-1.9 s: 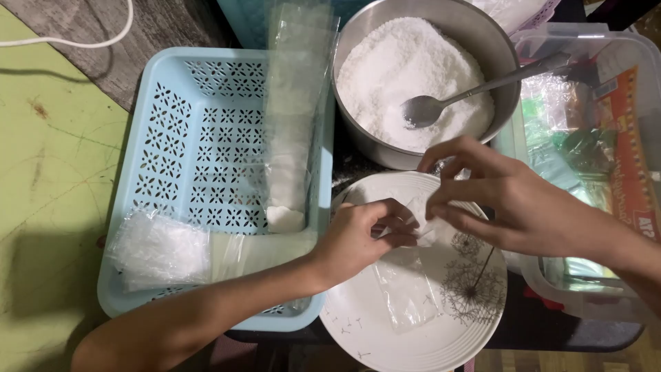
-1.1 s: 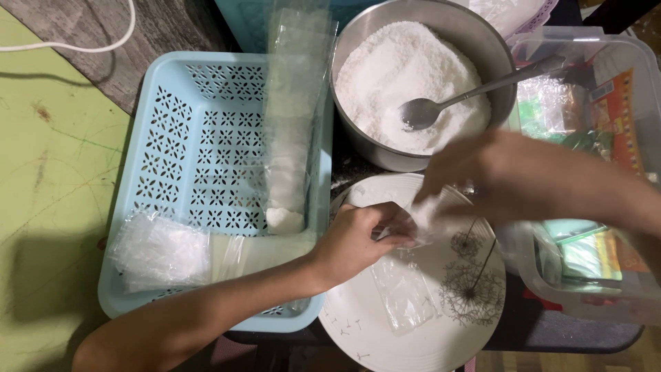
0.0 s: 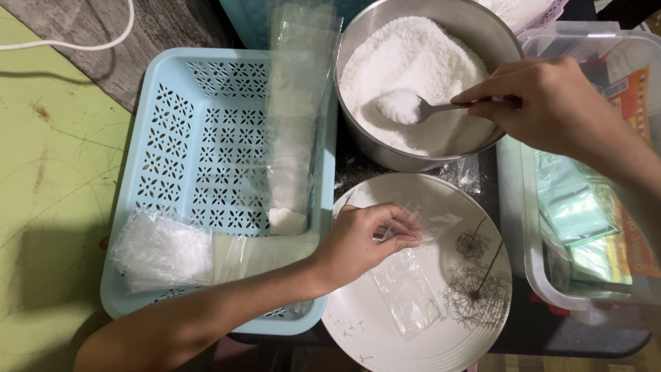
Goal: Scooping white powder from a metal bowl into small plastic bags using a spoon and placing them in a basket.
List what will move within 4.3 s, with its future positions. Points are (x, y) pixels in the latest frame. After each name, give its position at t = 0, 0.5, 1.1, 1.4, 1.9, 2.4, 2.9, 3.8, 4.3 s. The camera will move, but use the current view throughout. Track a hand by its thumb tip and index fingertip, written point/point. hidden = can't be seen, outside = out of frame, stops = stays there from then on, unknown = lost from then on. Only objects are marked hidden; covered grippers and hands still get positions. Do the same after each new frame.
metal spoon: (454, 106) (485, 139) (494, 179) (468, 180) (460, 97) (465, 113) (499, 169) (476, 97) (466, 109)
small clear plastic bag: (399, 271) (400, 271) (399, 271) (405, 269) (400, 261) stops
left hand: (419, 244)/(417, 229) (419, 243)/(420, 227) (422, 240)/(419, 223) (417, 234)/(418, 212) (415, 233)/(413, 218) (414, 235)/(413, 213) stops
right hand: (474, 109)/(458, 104) (503, 136)/(495, 123) (510, 175)/(500, 166) (516, 162)/(486, 174) (493, 89)/(465, 93) (482, 117)/(475, 106) (516, 167)/(508, 156) (496, 85)/(483, 86) (484, 107)/(470, 104)

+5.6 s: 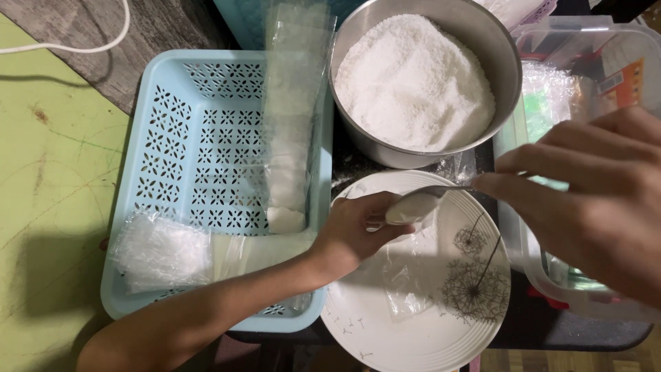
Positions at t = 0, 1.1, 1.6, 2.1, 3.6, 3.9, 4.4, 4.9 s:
metal spoon: (462, 188) (462, 103) (486, 141) (469, 174) (473, 116) stops
small clear plastic bag: (403, 256) (399, 253) (402, 255) (402, 255) (444, 210) (455, 202) (445, 209) (443, 216)
left hand: (413, 230)/(416, 210) (413, 230)/(418, 208) (416, 230)/(418, 208) (413, 230)/(415, 210) (416, 222)/(423, 211) (411, 221)/(421, 212) (416, 222)/(429, 216) (418, 234)/(422, 216)
right hand: (492, 181)/(479, 183) (485, 101)/(475, 98) (505, 138)/(497, 131) (486, 159)/(485, 161) (476, 208)/(475, 194) (470, 207)/(458, 142) (459, 192)/(460, 189) (460, 187)/(456, 184)

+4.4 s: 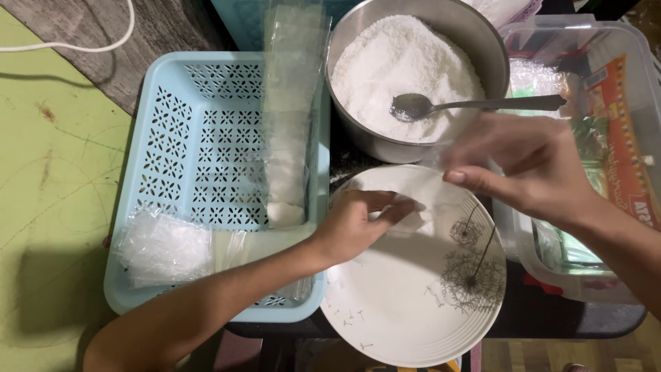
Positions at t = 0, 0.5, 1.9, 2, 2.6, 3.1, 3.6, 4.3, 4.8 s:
small clear plastic bag: (434, 181) (433, 185) (240, 64) (239, 64) (234, 66) (237, 71) stops
left hand: (411, 209)/(423, 204) (414, 221)/(417, 205) (240, 83)/(238, 83) (244, 86)/(237, 84) (248, 94)/(220, 84) (235, 27)/(238, 6) (253, 94)/(249, 79) (268, 141)/(271, 140) (259, 220)/(260, 218)
right hand: (450, 175)/(451, 172) (451, 170)/(447, 168) (233, 17)/(233, 12) (242, 14)/(254, 14) (249, 91)/(259, 98) (263, 100)/(255, 105) (263, 177)/(244, 155) (298, 165)/(298, 163) (301, 261)/(295, 270)

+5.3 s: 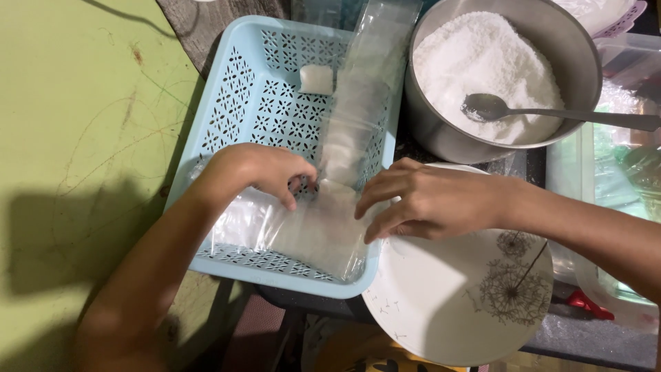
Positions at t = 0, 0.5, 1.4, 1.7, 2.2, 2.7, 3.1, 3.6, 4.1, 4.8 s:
small clear plastic bag: hidden (316, 238) (343, 208) (400, 157) (477, 168) (469, 204) (471, 212) (478, 233) (469, 235) (464, 240)
left hand: (289, 206)/(307, 193) (286, 220)/(302, 211) (354, 221)/(361, 199) (389, 192)/(393, 173) (375, 140)/(371, 133) (460, 197)/(470, 192) (479, 186)/(472, 151) (486, 205)/(484, 183) (482, 203)/(486, 197) (483, 205)/(476, 196)
right hand: (384, 241)/(366, 248) (369, 243)/(358, 246) (380, 221)/(367, 222) (442, 141)/(439, 130) (534, 210)/(528, 199) (467, 215)/(461, 175) (480, 189)/(475, 181) (492, 177)/(494, 167) (496, 178)/(505, 151) (492, 185)/(501, 150)

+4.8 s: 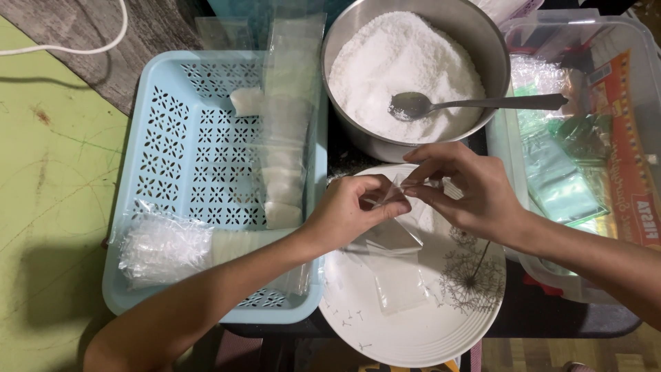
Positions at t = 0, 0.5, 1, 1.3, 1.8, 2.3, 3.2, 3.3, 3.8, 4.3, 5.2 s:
metal spoon: (468, 103) (468, 103) (468, 103) (468, 103) (468, 103) (468, 103) (455, 105) (454, 86) (445, 84) (449, 104) (451, 104)
small clear plastic bag: (395, 248) (390, 253) (389, 256) (388, 256) (383, 260) stops
left hand: (410, 209)/(406, 199) (413, 208)/(407, 190) (410, 210)/(402, 194) (406, 207)/(398, 192) (406, 221)/(405, 205) (409, 226)/(406, 209) (405, 220)/(402, 206) stops
right hand: (412, 188)/(408, 155) (400, 200)/(402, 180) (407, 192)/(406, 187) (416, 186)/(415, 187) (416, 196)/(407, 196) (417, 218)/(405, 189) (464, 112)/(469, 101) (468, 73)/(466, 77) (476, 75)/(452, 77) (455, 104)/(451, 100) (468, 104)/(461, 99)

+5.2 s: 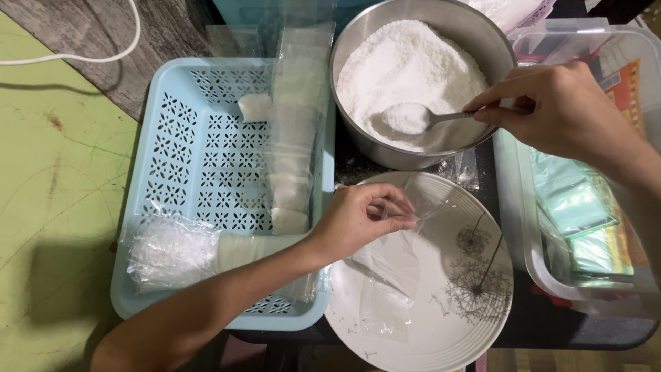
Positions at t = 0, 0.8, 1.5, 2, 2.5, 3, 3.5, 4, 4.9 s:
metal spoon: (463, 116) (503, 139) (457, 163) (468, 106) (465, 112) (477, 133) (468, 168) (477, 122) (465, 114)
left hand: (415, 228)/(412, 215) (415, 224)/(412, 211) (411, 220)/(414, 192) (412, 226)/(413, 203) (412, 225)/(413, 202) (411, 223)/(412, 203) (413, 224)/(411, 204) (409, 224)/(408, 209) (413, 227)/(400, 222)
right hand: (479, 114)/(472, 110) (522, 134)/(523, 122) (477, 151)/(481, 156) (483, 93)/(481, 100) (485, 111)/(485, 106) (494, 126)/(499, 123) (485, 164)/(487, 162) (498, 113)/(508, 118) (485, 112)/(482, 107)

